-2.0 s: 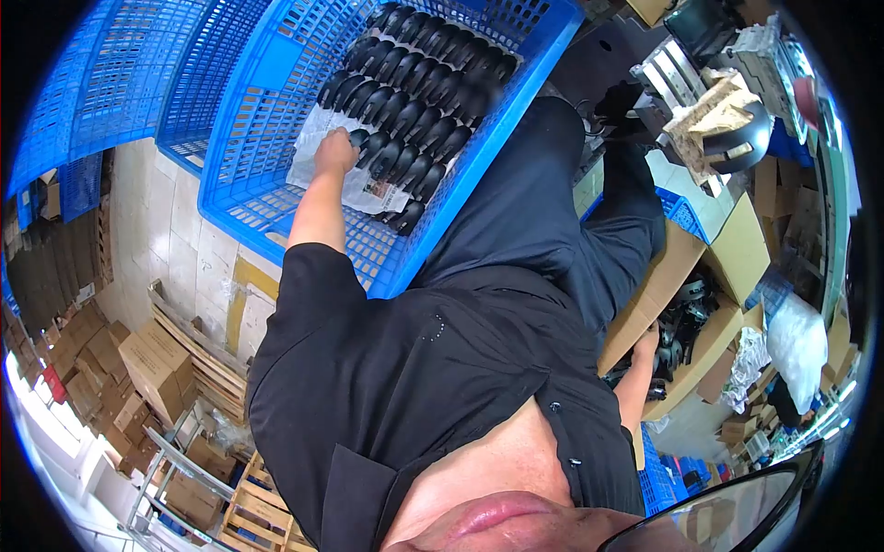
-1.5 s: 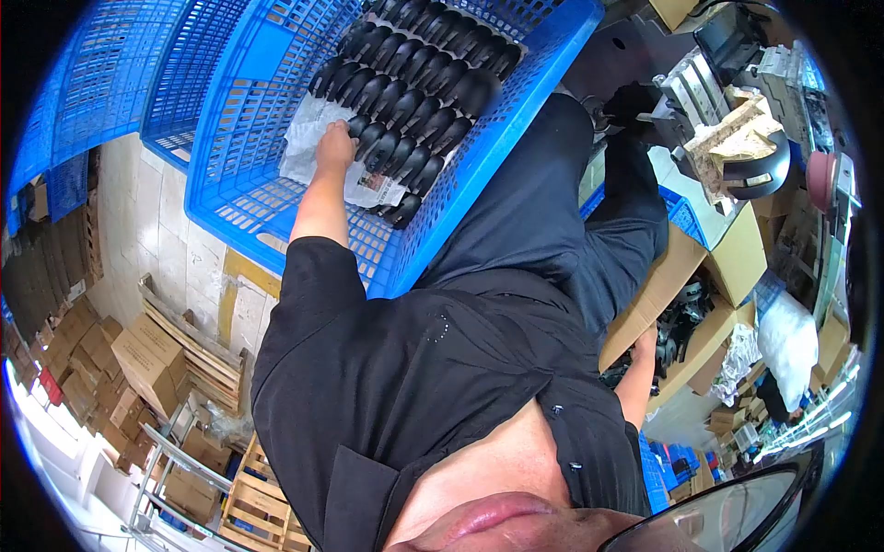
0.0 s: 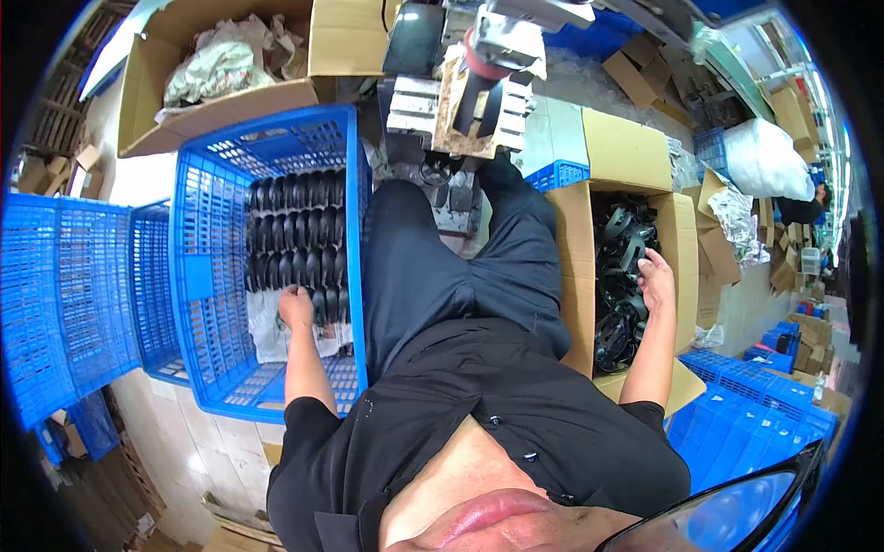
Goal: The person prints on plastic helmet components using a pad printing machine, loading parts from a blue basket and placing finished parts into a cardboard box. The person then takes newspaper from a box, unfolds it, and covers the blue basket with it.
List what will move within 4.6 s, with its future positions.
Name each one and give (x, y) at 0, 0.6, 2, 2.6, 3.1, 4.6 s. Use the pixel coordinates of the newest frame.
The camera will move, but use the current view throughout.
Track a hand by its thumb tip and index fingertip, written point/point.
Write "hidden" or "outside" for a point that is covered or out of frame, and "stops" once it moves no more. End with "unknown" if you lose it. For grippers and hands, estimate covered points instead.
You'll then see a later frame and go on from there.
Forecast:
black curved plastic shell: (479, 105) (483, 78) (269, 305) (275, 301) (274, 303) hidden
black curved plastic shell: (634, 254) (551, 123) (526, 82) (526, 82) (526, 82) (472, 73)
left hand: (300, 289)/(295, 287) (513, 113)/(470, 85) (271, 317)/(260, 313) (278, 311)/(268, 306) (269, 311)/(264, 309) (509, 107)/(469, 78)
right hand: (638, 260)/(640, 248) (579, 153)/(566, 147) (584, 283)/(587, 279) (588, 287)/(595, 282) (624, 261)/(623, 258) (608, 203)/(610, 188)

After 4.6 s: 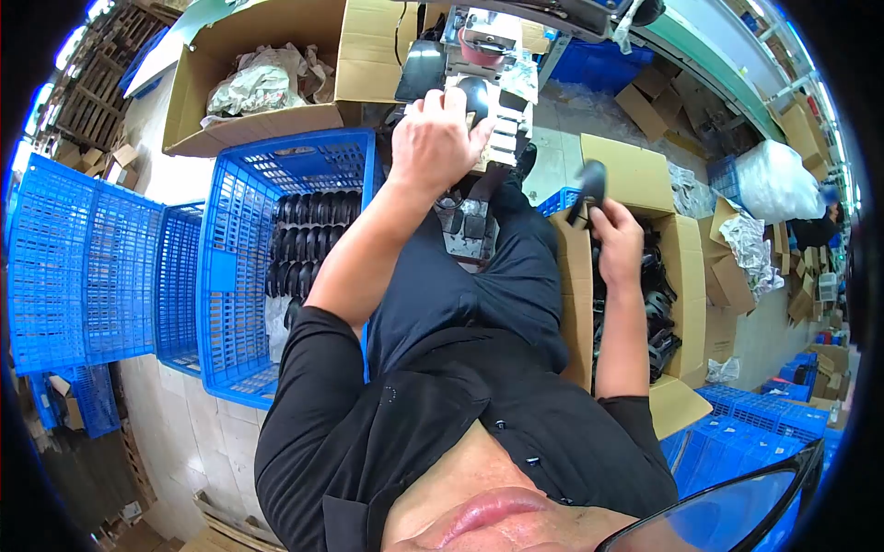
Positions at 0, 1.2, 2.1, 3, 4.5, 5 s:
black curved plastic shell: (472, 101) (262, 309) (282, 306) hidden hidden (280, 310)
black curved plastic shell: (588, 190) (470, 116) (470, 116) (470, 116) (346, 180) (256, 315)
black curved plastic shell: hidden hidden hidden (548, 231) (469, 109) (469, 118)
left hand: (488, 122)/(455, 100) (265, 315)/(254, 314) (282, 315)/(276, 309) (449, 224)/(439, 196) (355, 197)/(334, 200) (263, 317)/(252, 320)
right hand: (592, 211)/(595, 199) (612, 273)/(619, 265) (601, 296)/(599, 292) (574, 222)/(575, 206) (477, 116)/(491, 98) (614, 259)/(624, 248)

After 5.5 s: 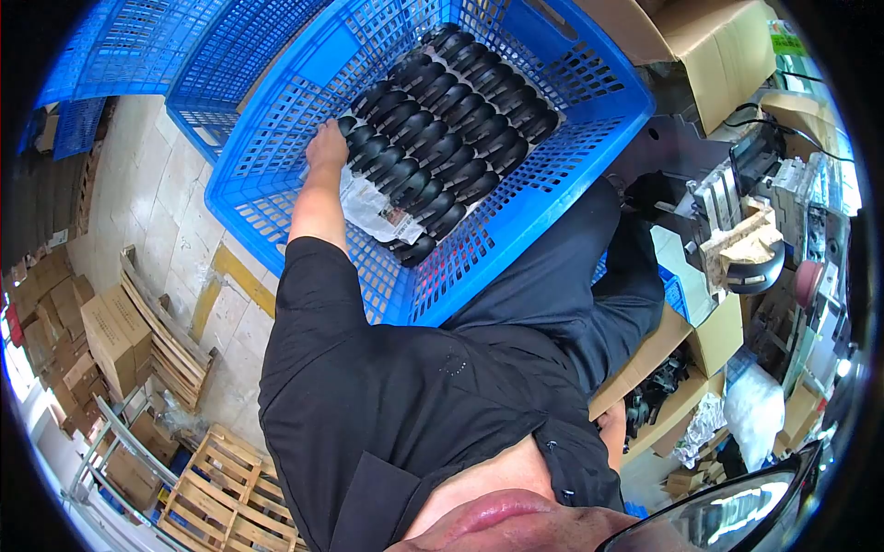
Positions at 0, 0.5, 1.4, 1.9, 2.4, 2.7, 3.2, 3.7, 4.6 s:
black curved plastic shell: (757, 268) (757, 268) (757, 268) (757, 268) (777, 265) (689, 195) (372, 204) (398, 236) (413, 235)
black curved plastic shell: hidden hidden hidden (647, 387) (754, 333) (763, 268) (755, 271) stops
left hand: (336, 137)/(331, 127) (339, 133)/(338, 127) (409, 169)/(406, 158) (708, 230)/(719, 201) (775, 320)/(774, 295) (702, 254)/(684, 237) (389, 204)/(374, 189) (403, 246)/(397, 230) (408, 249)/(406, 239)
right hand: (603, 384)/(601, 381) (611, 386)/(610, 381) (618, 393)/(618, 377) (650, 390)/(658, 384) (750, 356)/(758, 336) (768, 286)/(778, 274) (685, 349)/(696, 346) (601, 388)/(608, 388) (616, 390)/(619, 390)

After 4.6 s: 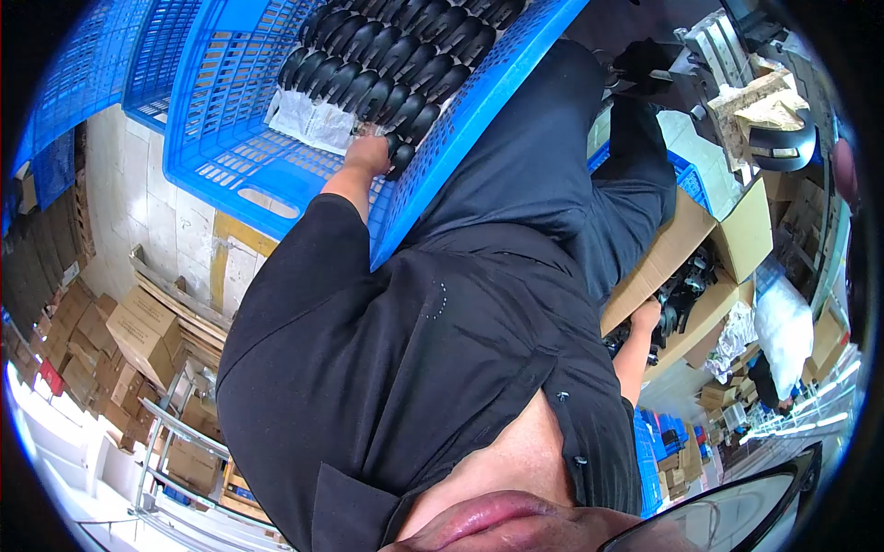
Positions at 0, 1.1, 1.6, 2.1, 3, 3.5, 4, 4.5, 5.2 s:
black curved plastic shell: (785, 145) (785, 145) (785, 145) (804, 146) (344, 116) (363, 139) (368, 140) hidden hidden
black curved plastic shell: hidden (731, 299) (744, 272) (798, 230) (785, 143) stops
left hand: (384, 161)/(381, 152) (614, 106)/(612, 84) (716, 283)/(723, 263) (812, 208)/(818, 161) (359, 112)/(342, 100) (360, 146)/(358, 135) (359, 146)/(354, 138) (405, 68)/(381, 67) (727, 277)/(723, 261)
right hand: (638, 293)/(642, 294) (709, 304)/(713, 295) (749, 308)/(774, 261) (802, 249)/(808, 229) (705, 258)/(717, 256) (624, 281)/(629, 276) (638, 288)/(641, 285) (675, 325)/(673, 323) (699, 273)/(700, 251)

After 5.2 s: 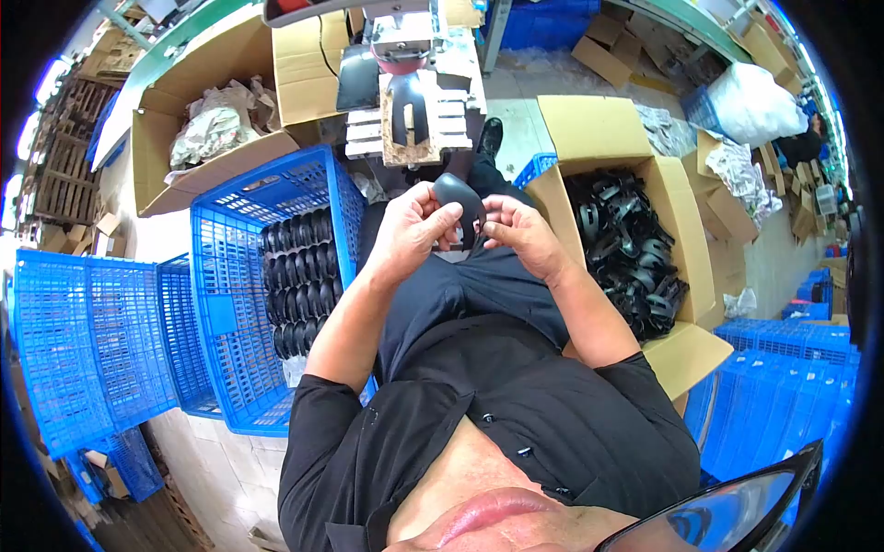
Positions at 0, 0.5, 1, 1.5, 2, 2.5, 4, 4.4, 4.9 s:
black curved plastic shell: (407, 108) (407, 89) (309, 180) (322, 355) (340, 360) (340, 357) hidden hidden hidden
black curved plastic shell: (460, 207) (465, 118) (404, 103) (410, 110) (410, 110) (410, 110) (410, 110) (407, 88) (310, 179)
black curved plastic shell: hidden hidden hidden hidden hidden hidden (457, 166) (476, 110) (405, 101)
left hand: (457, 206)/(457, 204) (431, 97)/(392, 97) (322, 190)/(303, 205) (322, 348)/(312, 349) (340, 367)/(336, 362) (336, 361)/(332, 361) (457, 185)/(443, 188) (429, 93)/(388, 97) (318, 187)/(303, 204)
right hand: (486, 222)/(478, 213) (474, 132)/(469, 125) (409, 109)/(423, 86) (556, 183)/(564, 168) (582, 275)/(585, 267) (587, 270)/(591, 263) (480, 182)/(475, 160) (489, 119)/(493, 96) (411, 113)/(423, 84)

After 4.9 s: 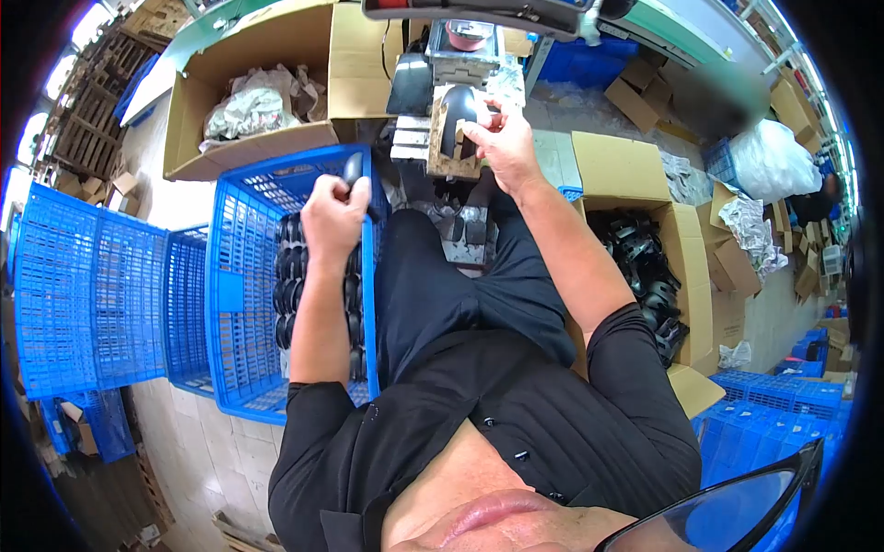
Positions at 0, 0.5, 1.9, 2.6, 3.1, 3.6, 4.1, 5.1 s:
black curved plastic shell: (355, 172) (313, 365) (325, 359) stops
black curved plastic shell: (459, 116) (461, 127) (461, 127) (461, 127) (461, 127) (462, 104) (367, 166) (317, 355)
black curved plastic shell: hidden hidden hidden (536, 261) (507, 261) (521, 151) (456, 118) (542, 96)
left hand: (364, 181)/(345, 195) (316, 356)/(307, 353) (286, 302)/(282, 307) (514, 246)/(524, 248) (505, 266)/(510, 252) (487, 116)/(452, 105) (380, 176)/(355, 190) (314, 362)/(308, 356)
right hand: (464, 128)/(478, 103) (612, 254)/(621, 244) (639, 271)/(646, 261) (547, 253)/(553, 232) (515, 268)/(507, 233) (541, 163)/(532, 162) (465, 125)/(479, 110) (587, 298)/(589, 294)

